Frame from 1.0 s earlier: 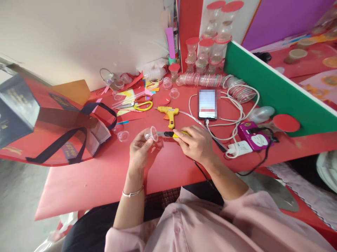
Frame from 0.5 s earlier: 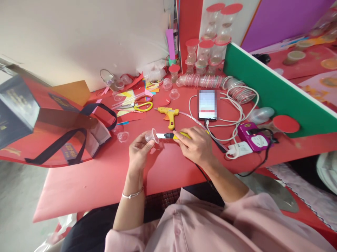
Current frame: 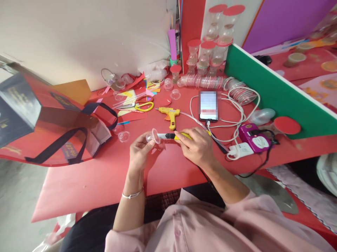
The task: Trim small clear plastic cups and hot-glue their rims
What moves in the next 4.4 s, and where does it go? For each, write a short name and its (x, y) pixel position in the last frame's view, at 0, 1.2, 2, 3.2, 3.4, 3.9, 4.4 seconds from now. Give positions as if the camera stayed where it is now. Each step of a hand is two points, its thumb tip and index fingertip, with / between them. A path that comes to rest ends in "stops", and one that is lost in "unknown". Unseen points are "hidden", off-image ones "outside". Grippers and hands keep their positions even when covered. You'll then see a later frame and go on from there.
small clear plastic cup: (153, 137) (149, 134) (154, 137) (164, 131) (157, 144) (157, 148) (157, 148)
yellow and black utility knife: (176, 137) (179, 131) (178, 136) (196, 138) (190, 145) (179, 148) (178, 148)
left hand: (155, 140)/(155, 134) (147, 138)/(149, 137) (156, 141)/(154, 130) (164, 137)/(163, 128) (158, 148)/(157, 137) (158, 150)/(158, 142) (158, 151)/(158, 143)
right hand: (179, 139)/(174, 133) (182, 137)/(177, 129) (179, 138)/(178, 134) (197, 140)/(191, 137) (192, 145)/(187, 140) (181, 148)/(176, 142) (180, 148)/(176, 143)

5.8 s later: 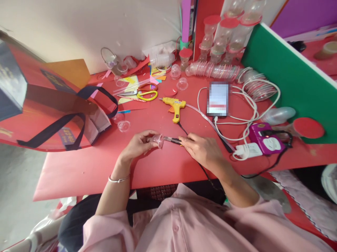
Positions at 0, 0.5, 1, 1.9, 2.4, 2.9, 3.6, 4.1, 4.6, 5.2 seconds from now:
small clear plastic cup: (158, 141) (159, 141) (158, 141) (158, 141) (157, 141) (148, 131) (149, 136) (151, 137) (156, 140) (154, 139)
yellow and black utility knife: (181, 142) (181, 143) (181, 142) (180, 143) (182, 142) (184, 136) (200, 129) stops
left hand: (159, 144)/(158, 135) (159, 144)/(159, 135) (159, 144)/(159, 135) (159, 145)/(160, 136) (157, 144)/(157, 135) (145, 132)/(147, 126) (151, 144)/(148, 129) (153, 146)/(148, 130) (160, 149)/(155, 135) (158, 150)/(151, 134)
right hand: (183, 143)/(180, 139) (183, 144)/(180, 140) (183, 143)/(180, 139) (183, 144)/(180, 141) (185, 141)/(180, 138) (187, 140)/(182, 129) (153, 135)/(160, 135) (159, 133)/(156, 133) (160, 133)/(163, 140) (158, 134)/(160, 138)

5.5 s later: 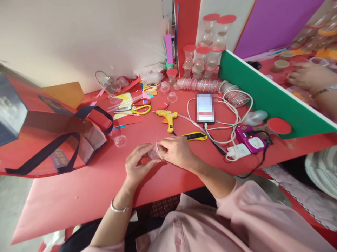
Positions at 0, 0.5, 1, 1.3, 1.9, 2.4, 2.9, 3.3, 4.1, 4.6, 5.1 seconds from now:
small clear plastic cup: (154, 152) (151, 151) (152, 151) (154, 152) (155, 152) (152, 152) (152, 151) (156, 153) (145, 148) (139, 145) (137, 145)
yellow and black utility knife: (193, 137) (193, 137) (193, 137) (193, 137) (193, 137) (193, 137) (193, 137) (193, 137) (193, 137) (193, 137) (180, 140)
left hand: (160, 162)/(153, 147) (156, 161)/(147, 146) (158, 161)/(149, 146) (159, 162)/(152, 148) (160, 160)/(152, 148) (159, 162)/(150, 147) (158, 160)/(149, 146) (161, 162)/(152, 149) (148, 157)/(139, 144) (136, 148)/(138, 139) (132, 146)/(136, 137)
right hand: (159, 144)/(163, 151) (157, 146)/(154, 149) (156, 145)/(153, 146) (158, 146)/(158, 150) (157, 145)/(159, 150) (155, 146)/(154, 149) (157, 145)/(154, 147) (159, 145)/(160, 150) (157, 139)/(157, 143) (159, 138)/(167, 144) (182, 142)/(177, 138)

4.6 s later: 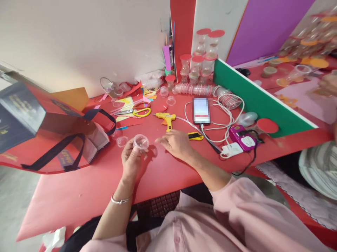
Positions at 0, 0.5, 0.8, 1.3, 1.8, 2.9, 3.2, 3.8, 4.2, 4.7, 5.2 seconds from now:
small clear plastic cup: (141, 143) (139, 143) (138, 144) (133, 142) (150, 147) (160, 138) (160, 139) stops
yellow and black utility knife: (193, 137) (178, 140) (171, 132) (156, 149) (167, 153) stops
left hand: (138, 146)/(140, 138) (134, 144)/(138, 137) (133, 144)/(139, 139) (131, 147)/(130, 136) (151, 155)/(145, 140) (163, 147)/(158, 134) (163, 147)/(158, 134) (163, 147)/(158, 134) (163, 147)/(158, 135) (165, 148)/(159, 135) (164, 150)/(158, 136)
right hand: (159, 138)/(167, 143) (180, 142)/(175, 138) (169, 136)/(164, 131) (155, 148)/(152, 141) (156, 144)/(153, 144) (165, 134)/(161, 134) (165, 134)/(161, 135) (164, 135)/(160, 134) (165, 135)/(161, 134) (163, 137)/(159, 136) (165, 136)/(162, 138)

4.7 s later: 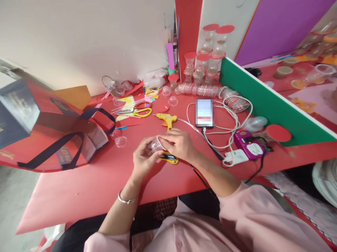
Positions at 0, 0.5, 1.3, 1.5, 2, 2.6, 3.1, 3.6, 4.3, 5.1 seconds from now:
small clear plastic cup: (157, 144) (157, 145) (155, 145) (149, 145) (158, 137) (162, 132) (159, 137) (159, 138) (164, 133) (165, 131)
left hand: (163, 153)/(156, 138) (161, 154)/(156, 139) (154, 152)/(152, 137) (145, 147)/(148, 136) (151, 144)/(153, 139) (162, 134)/(162, 138) (162, 136)/(163, 139) (160, 136)/(161, 141) (156, 138)/(161, 139) (155, 133)/(156, 134)
right hand: (160, 140)/(157, 139) (163, 140)/(160, 142) (164, 139)/(161, 142) (166, 135)/(167, 144) (164, 135)/(159, 132) (162, 136)/(162, 121) (157, 143)/(159, 131) (156, 146)/(159, 132) (165, 131)/(165, 125) (169, 126)/(168, 124)

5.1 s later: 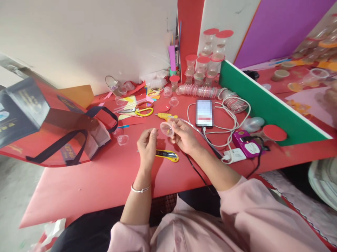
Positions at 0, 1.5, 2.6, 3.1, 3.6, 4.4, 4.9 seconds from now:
small clear plastic cup: (167, 129) (167, 132) (166, 132) (169, 129) (159, 137) (164, 134) (166, 132)
left hand: (157, 131)/(158, 132) (158, 137)/(160, 139) (159, 136)/(164, 140) (162, 134)/(163, 134) (163, 134)/(160, 145) (170, 138)/(157, 123) (171, 139)/(161, 127)
right hand: (171, 123)/(170, 123) (165, 129)/(167, 127) (166, 130)/(165, 125) (175, 121)/(170, 120) (160, 141)/(158, 133) unknown

